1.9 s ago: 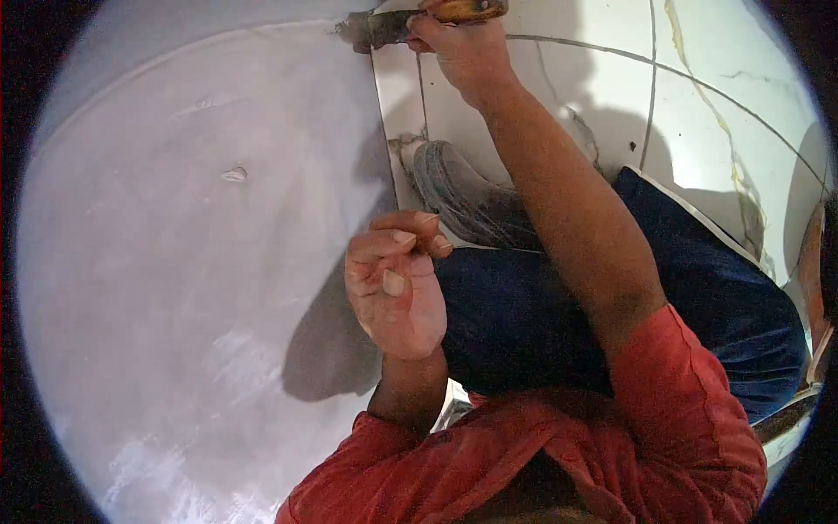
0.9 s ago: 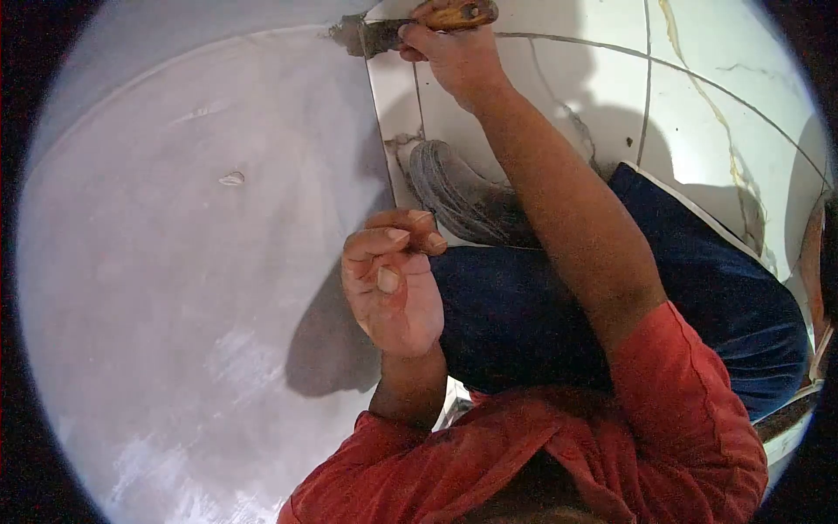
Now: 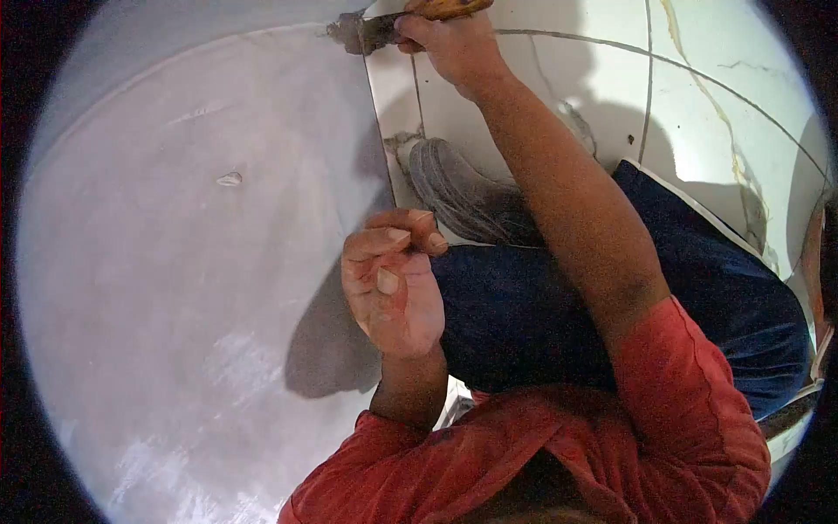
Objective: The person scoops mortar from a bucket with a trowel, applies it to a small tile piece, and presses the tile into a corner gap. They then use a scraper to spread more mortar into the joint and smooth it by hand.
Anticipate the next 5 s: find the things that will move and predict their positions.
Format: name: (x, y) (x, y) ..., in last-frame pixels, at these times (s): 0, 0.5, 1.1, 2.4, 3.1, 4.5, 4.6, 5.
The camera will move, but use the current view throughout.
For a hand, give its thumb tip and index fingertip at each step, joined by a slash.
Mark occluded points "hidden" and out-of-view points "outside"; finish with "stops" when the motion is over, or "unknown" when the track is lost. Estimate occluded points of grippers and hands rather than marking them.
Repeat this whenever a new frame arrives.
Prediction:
scraper with yellow-brown wooden handle: (419, 17) (423, 17) (419, 15) (417, 10) (423, 11) (397, 4) (410, 6) (409, 11)
left hand: (384, 289)/(392, 232) (381, 287)/(391, 233) (385, 291)/(393, 234) (382, 287)/(391, 233) (382, 289)/(391, 237) (366, 315)/(380, 262) (368, 311)/(384, 256) (377, 304)/(390, 249)
right hand: (401, 26)/(420, 33) (408, 18)/(417, 22) (405, 18)/(415, 14) (400, 19)/(409, 12) (411, 15)/(422, 13) (380, 16)/(393, 10) (397, 13)/(405, 10) (396, 16)/(406, 24)

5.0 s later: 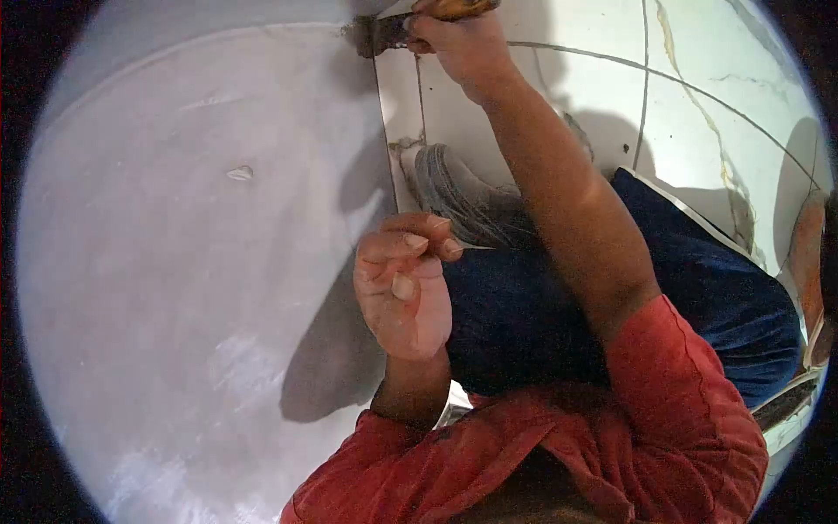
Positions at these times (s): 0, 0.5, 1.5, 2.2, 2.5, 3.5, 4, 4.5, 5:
scraper with yellow-brown wooden handle: (428, 18) (429, 25) (422, 14) (425, 18) (428, 24) (437, 31) (447, 32) (442, 23) (472, 17)
right hand: (415, 22)/(425, 30) (412, 33)/(436, 43) (409, 15)/(420, 23) (416, 23)/(425, 30) (415, 27)/(424, 29) (424, 35)/(433, 29) (426, 35)/(435, 30) (426, 24)/(434, 19) (458, 22)/(468, 13)

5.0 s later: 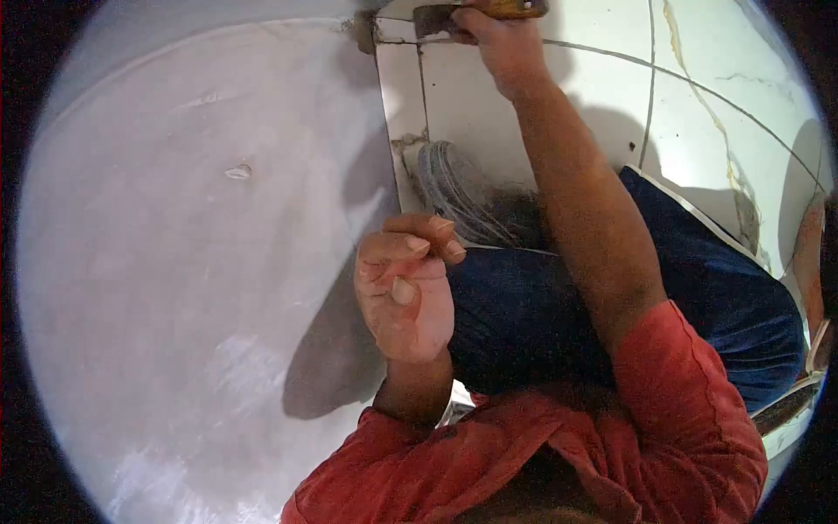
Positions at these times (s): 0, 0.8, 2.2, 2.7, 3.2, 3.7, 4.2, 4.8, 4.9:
scraper with yellow-brown wooden handle: (475, 13) (459, 33) (437, 19) (415, 26) (370, 13) outside outside hidden hidden
left hand: (401, 301)/(413, 246) (398, 305)/(414, 247) (396, 301)/(409, 247) (383, 314)/(403, 258) (356, 325)/(388, 273) (369, 334)/(390, 282) (363, 331)/(397, 276) (390, 280)/(398, 245) (389, 262)/(401, 234)
right hand: (460, 18)/(471, 9) (437, 39)/(446, 33) (416, 27)/(425, 28) (386, 43)/(396, 31) (324, 46)/(337, 28) (302, 28)/(306, 28) (318, 25)/(331, 26) unknown

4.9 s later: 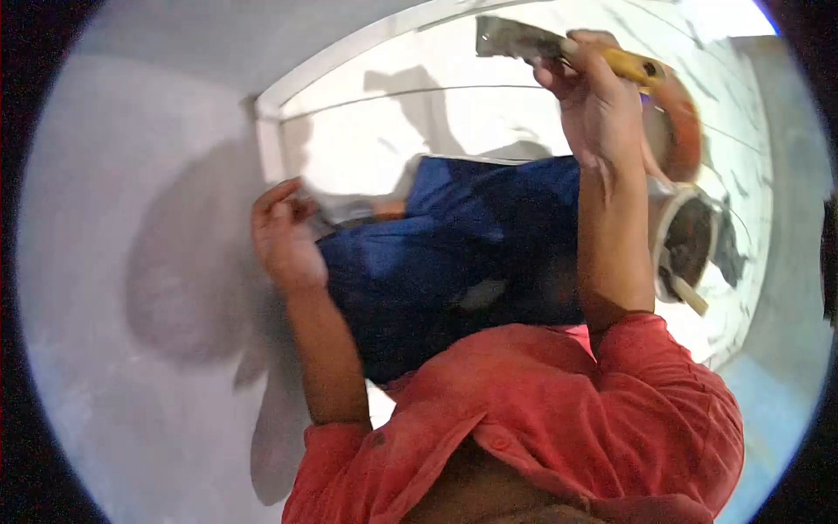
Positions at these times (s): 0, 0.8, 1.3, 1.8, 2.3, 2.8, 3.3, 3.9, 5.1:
scraper with yellow-brown wooden handle: (571, 51) (656, 145) (646, 151) (643, 162) stops
pale bucket of mortar: (685, 240) (685, 240) (685, 240) (685, 240) (685, 240) (685, 240) (685, 240) (685, 240) (721, 337)
trowel with light wooden handle: (676, 280) (676, 280) (676, 280) (676, 280) (679, 280) (670, 278) (683, 283) (709, 359) (709, 359)
left hand: (280, 199)/(285, 188) (291, 202)/(292, 191) (292, 185)/(292, 178) unknown
right hand: (570, 46)/(572, 39) (658, 136)/(655, 126) (659, 164)/(645, 150) unknown

